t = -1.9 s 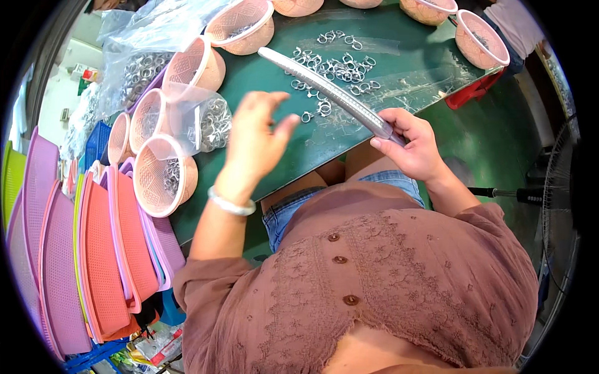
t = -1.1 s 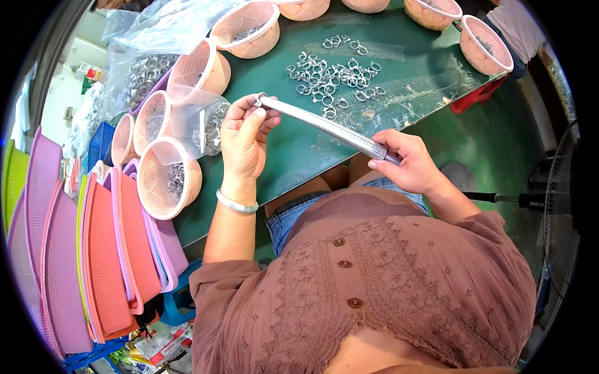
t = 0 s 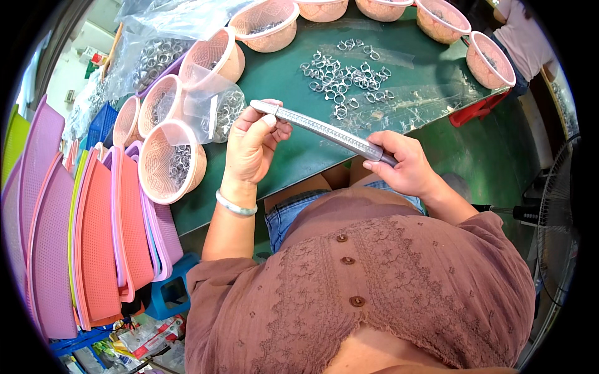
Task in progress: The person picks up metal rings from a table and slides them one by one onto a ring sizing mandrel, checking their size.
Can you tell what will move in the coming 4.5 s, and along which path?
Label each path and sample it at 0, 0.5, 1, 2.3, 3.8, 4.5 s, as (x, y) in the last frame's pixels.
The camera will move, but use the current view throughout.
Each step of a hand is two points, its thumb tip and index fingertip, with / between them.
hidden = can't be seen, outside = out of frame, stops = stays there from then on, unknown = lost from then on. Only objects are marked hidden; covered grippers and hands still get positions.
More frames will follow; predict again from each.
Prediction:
metal ring sizing mandrel: (325, 129) (325, 132) (317, 144) (381, 71) (371, 68) (370, 71)
silver ring: (278, 111) (278, 115) (262, 135) hidden hidden hidden
silver ring: hidden hidden hidden hidden (289, 122) (274, 121)
left hand: (270, 116)/(277, 102) (272, 122)/(278, 109) (260, 136)/(260, 124) (336, 107)/(333, 75) (274, 130)/(274, 120) (281, 125)/(272, 115)
right hand: (371, 165)/(371, 144) (371, 166)/(371, 145) (366, 175)/(364, 155) (398, 122)/(396, 110) (394, 126)/(392, 111) (391, 125)/(389, 112)

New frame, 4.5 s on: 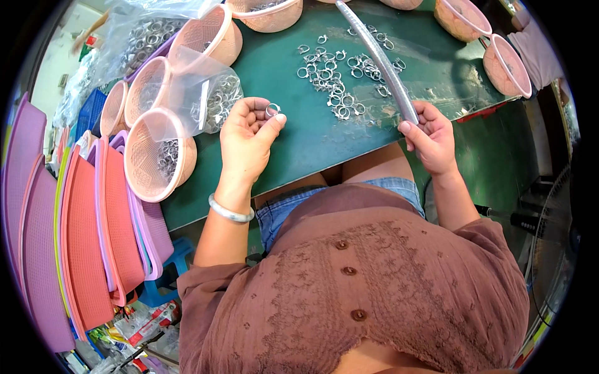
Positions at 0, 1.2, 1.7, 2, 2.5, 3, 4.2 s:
metal ring sizing mandrel: (384, 61) (319, 136) (311, 144) (305, 145) (301, 125) (291, 124) (319, 126)
silver ring: (272, 110) (230, 116) (231, 118) (219, 125) (236, 121) (235, 122) (271, 117)
left hand: (280, 115)/(271, 104) (226, 127)/(230, 104) (222, 124)/(233, 102) (216, 127)/(227, 110) (233, 125)/(240, 113) (236, 127)/(245, 115) (275, 121)/(281, 119)
right hand: (403, 123)/(401, 108) (371, 187)/(367, 167) (360, 183)/(359, 162) (356, 180)/(356, 160) (348, 164)/(346, 148) (344, 160)/(341, 143) (367, 168)/(364, 150)

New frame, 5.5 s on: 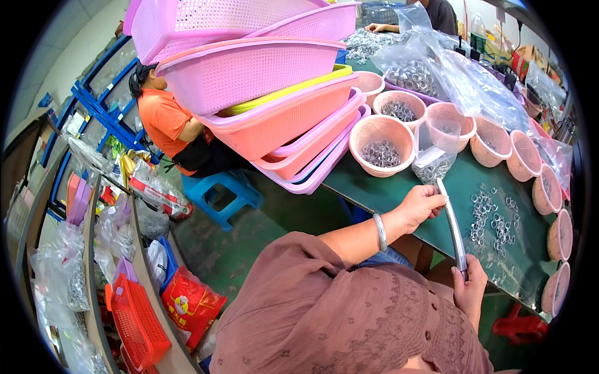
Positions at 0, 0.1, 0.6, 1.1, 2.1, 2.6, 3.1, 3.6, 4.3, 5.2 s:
metal ring sizing mandrel: (454, 226) (454, 228) (455, 227) (448, 231) (447, 231) (461, 230) (513, 226) (521, 254) (521, 241) (505, 214)
silver ring: (446, 197) (445, 199) (444, 194) (438, 191) (442, 200) (418, 106) hidden hidden hidden hidden
left hand: (446, 199)/(445, 202) (445, 200)/(445, 204) (445, 195)/(445, 198) (433, 193)/(443, 190) (438, 202)/(446, 196) (414, 110)/(418, 100) (481, 187)/(488, 184) (505, 239)/(516, 217) (467, 241)/(485, 206) (445, 227)/(457, 210)
right hand: (457, 271)/(463, 261) (456, 274)/(462, 264) (460, 268)/(468, 257) (449, 277)/(457, 266) (449, 273)/(458, 262) (461, 278)/(472, 264) (491, 268)/(497, 261) (503, 278)/(505, 269) (509, 266)/(506, 257) (501, 228)/(495, 215)

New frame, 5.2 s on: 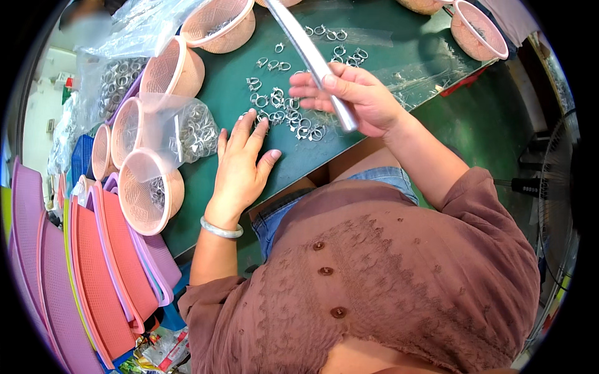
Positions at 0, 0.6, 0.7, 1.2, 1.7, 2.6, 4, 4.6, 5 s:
metal ring sizing mandrel: (312, 56) (295, 67) (301, 65) (286, 67) (297, 75) (311, 100) (286, 155) (279, 155) (282, 151)
silver ring: hidden hidden hidden (259, 134) (255, 137) (250, 142) (236, 148) (246, 151) (248, 145)
pile of silver rings: (292, 98) (291, 100) (291, 101) (294, 96) (290, 97) (301, 88) stops
left hand: (274, 152)/(264, 122) (274, 156)/(274, 136) (269, 151)/(266, 130) (256, 142)/(253, 130) (247, 138)/(247, 120) (246, 154)/(240, 131) (227, 156)/(213, 131) (244, 160)/(222, 126) (240, 149)/(220, 117)
right hand: (325, 76)/(303, 71) (306, 84)/(289, 80) (308, 77)/(288, 75) (297, 84)/(280, 83) (314, 95)/(292, 93) (353, 149)/(335, 135) (343, 185)/(341, 167) (335, 185)/(334, 165) (337, 184)/(337, 164)

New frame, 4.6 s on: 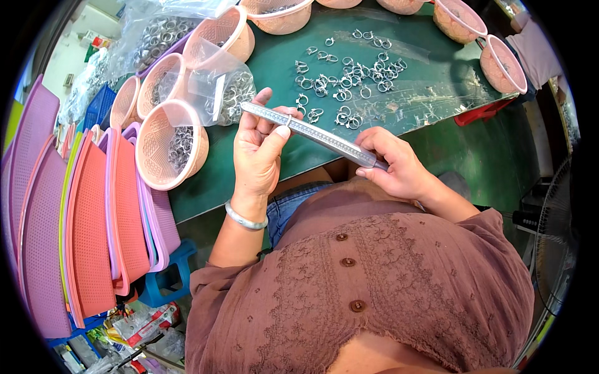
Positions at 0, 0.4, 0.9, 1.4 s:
metal ring sizing mandrel: (316, 134) (320, 130) (389, 80) (380, 79)
left hand: (286, 129)/(269, 94) (287, 116)/(271, 84) outside (304, 53)/(302, 46)
right hand: (363, 173)/(367, 153) (366, 172)/(369, 152) (408, 148)/(412, 131) (402, 139)/(404, 121)

